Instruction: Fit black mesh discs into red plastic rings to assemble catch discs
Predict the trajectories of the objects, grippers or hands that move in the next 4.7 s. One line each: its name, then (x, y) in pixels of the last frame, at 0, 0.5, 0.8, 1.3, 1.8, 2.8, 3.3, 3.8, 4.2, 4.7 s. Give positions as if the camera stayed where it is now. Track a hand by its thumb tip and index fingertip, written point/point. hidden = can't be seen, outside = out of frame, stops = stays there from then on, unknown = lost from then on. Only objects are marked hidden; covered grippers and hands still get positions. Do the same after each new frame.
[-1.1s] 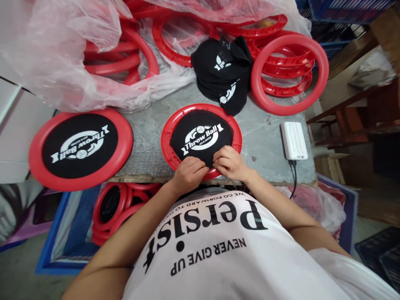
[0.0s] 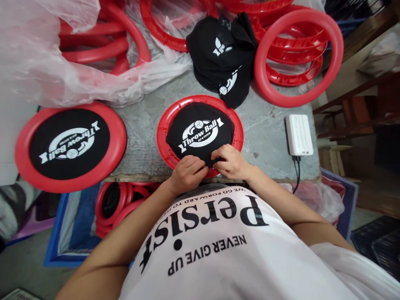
red plastic ring: (200, 137) (200, 137) (200, 136) (200, 136) (200, 137) (201, 138) (200, 137) (201, 139) (202, 140) (203, 151)
black Throw Ball mesh disc: (200, 133) (200, 133) (200, 133) (200, 133) (200, 133) (201, 134) (200, 134) (202, 135) (200, 136) (202, 148)
left hand: (204, 170)/(209, 172) (204, 171)/(209, 173) (205, 170)/(208, 173) (207, 171)/(207, 174) (206, 172)/(209, 173) (206, 171)/(209, 173) (200, 174)/(203, 175) (179, 142)/(182, 134) (185, 105)/(190, 93) (179, 112)/(185, 111)
right hand: (216, 164)/(216, 169) (215, 166)/(216, 171) (214, 166)/(216, 171) (214, 165)/(217, 170) (214, 167)/(214, 169) (215, 166)/(212, 169) (223, 162)/(216, 166) (237, 142)/(234, 140) (225, 115)/(223, 114) (208, 118)/(211, 122)

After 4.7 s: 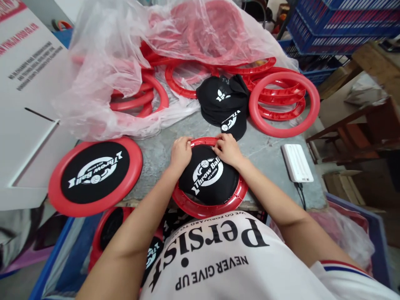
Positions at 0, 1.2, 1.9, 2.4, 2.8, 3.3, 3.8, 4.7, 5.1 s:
left hand: (189, 144)/(194, 143) (200, 158)/(201, 155) (203, 152)/(202, 147) (201, 149)/(202, 151) (201, 149)/(202, 151) (201, 150)/(205, 151) (201, 151)/(205, 152) (194, 148)/(197, 141) (194, 148)/(197, 141)
right hand: (213, 148)/(216, 151) (208, 142)/(205, 141) (209, 149)/(209, 151) (209, 148)/(210, 151) (209, 148)/(210, 151) (210, 148)/(210, 150) (210, 147)/(209, 150) (201, 147)/(203, 150) (202, 145)/(202, 149)

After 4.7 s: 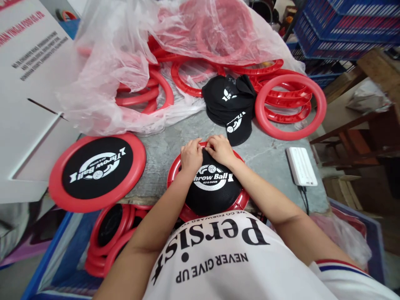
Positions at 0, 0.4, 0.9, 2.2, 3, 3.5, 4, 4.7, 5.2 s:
left hand: (199, 147)/(202, 140) (198, 147)/(202, 140) (198, 146)/(201, 139) (199, 152)/(204, 152) (201, 150)/(202, 152) (200, 149)/(202, 152) (199, 148)/(201, 151) (199, 148)/(201, 151) (188, 155)/(193, 155)
right hand: (206, 146)/(207, 149) (206, 143)/(207, 148) (208, 146)/(208, 149) (213, 144)/(211, 145) (208, 149)/(209, 151) (209, 148)/(209, 150) (209, 145)/(208, 149) (210, 145)/(209, 148) (203, 148)/(199, 148)

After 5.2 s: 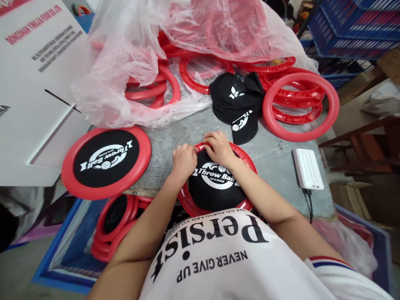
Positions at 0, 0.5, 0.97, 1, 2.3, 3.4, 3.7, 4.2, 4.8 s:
left hand: (192, 151)/(197, 151) (200, 153)/(203, 151) (200, 151)/(201, 152) (200, 150)/(201, 152) (199, 147)/(201, 149) (196, 165)/(198, 164) (194, 152)/(197, 153) (202, 147)/(206, 147) (203, 146)/(204, 149)
right hand: (207, 145)/(203, 145) (206, 149)/(205, 150) (207, 147)/(205, 149) (207, 146)/(205, 149) (207, 142)/(205, 145) (209, 147)/(209, 145) (214, 149)/(215, 145) (209, 146)/(208, 147) (208, 145)/(209, 148)

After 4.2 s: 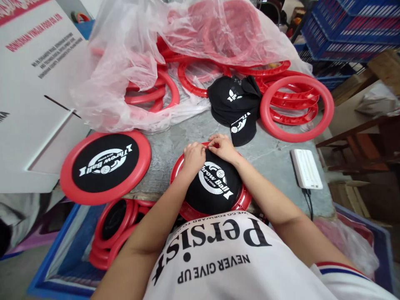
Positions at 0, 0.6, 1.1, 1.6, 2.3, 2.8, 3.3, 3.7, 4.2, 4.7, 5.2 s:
left hand: (202, 149)/(205, 150) (202, 149)/(204, 151) (202, 148)/(203, 151) (201, 146)/(204, 148) (197, 160)/(197, 161) (202, 154)/(201, 146) (196, 151)/(199, 149) (195, 151)/(202, 151) (196, 152)/(203, 150) (200, 156)/(198, 145) (192, 152)/(194, 146)

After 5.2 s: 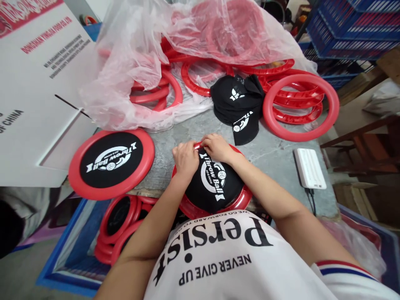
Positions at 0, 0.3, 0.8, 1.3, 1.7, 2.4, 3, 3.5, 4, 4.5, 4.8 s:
left hand: (194, 150)/(196, 144) (194, 150)/(195, 141) (193, 149)/(196, 143) (192, 149)/(197, 150) (192, 149)/(196, 149) (192, 149)/(196, 146) (191, 148)/(194, 144) (192, 160)/(192, 161) (205, 149)/(208, 148) (211, 150)/(213, 149) (211, 149)/(213, 150)
right hand: (204, 147)/(200, 148) (199, 144)/(198, 148) (200, 146)/(201, 149) (200, 145)/(201, 149) (200, 145)/(201, 149) (201, 146)/(203, 149) (201, 146)/(201, 149) (209, 146)/(209, 143) (218, 150)/(216, 144) (218, 151)/(216, 151) (217, 150)/(218, 152)

